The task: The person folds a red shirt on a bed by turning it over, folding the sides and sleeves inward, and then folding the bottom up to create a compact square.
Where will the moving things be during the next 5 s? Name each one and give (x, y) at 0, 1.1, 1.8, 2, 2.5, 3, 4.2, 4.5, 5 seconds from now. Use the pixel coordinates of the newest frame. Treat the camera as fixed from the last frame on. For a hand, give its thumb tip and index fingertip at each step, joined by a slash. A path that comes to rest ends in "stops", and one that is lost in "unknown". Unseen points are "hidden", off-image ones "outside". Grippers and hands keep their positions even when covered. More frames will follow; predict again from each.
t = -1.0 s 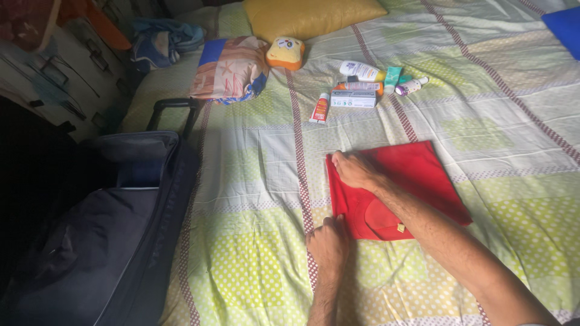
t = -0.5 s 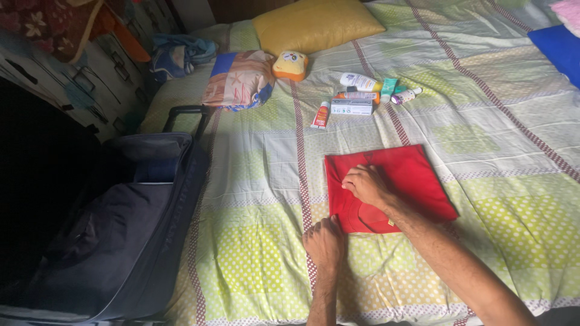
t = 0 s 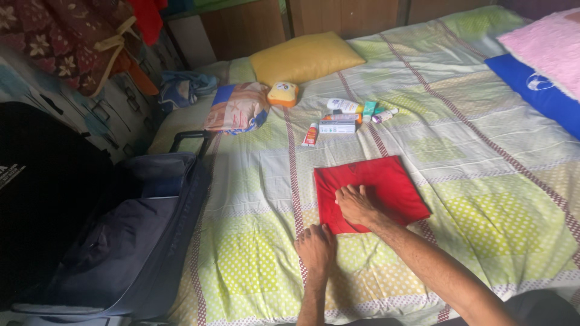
red shirt: (370, 194) (370, 194) (370, 194) (368, 201) (365, 207) (315, 221) (293, 212) (283, 228) (274, 237)
left hand: (325, 225)/(319, 232) (319, 247)/(308, 250) (344, 221)/(321, 214) (340, 213)/(313, 209) (326, 207)/(325, 213) (265, 214)/(263, 216) (298, 241)/(268, 229) (253, 263)/(236, 245) (259, 280)/(256, 293)
right hand: (339, 202)/(340, 196) (331, 222)/(321, 213) (385, 203)/(375, 186) (360, 192)/(351, 174) (342, 187)/(343, 172) (307, 185)/(313, 188) (318, 199)/(325, 190) (318, 234)/(323, 232) (305, 231)/(309, 217)

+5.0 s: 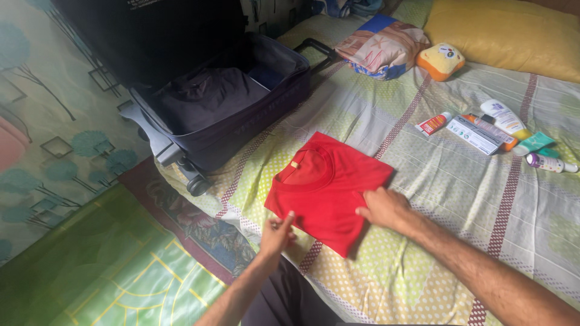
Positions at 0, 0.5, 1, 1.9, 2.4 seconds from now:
red shirt: (328, 193) (324, 196) (333, 198) (330, 203) (289, 155)
left hand: (291, 214)/(282, 220) (301, 208)/(297, 207) (309, 219)/(290, 219) (289, 204)/(273, 191) (238, 155)/(218, 137)
right hand: (358, 211)/(372, 203) (341, 179)/(344, 154) (333, 175)/(345, 144) (346, 173)/(347, 161) (313, 121)/(310, 112)

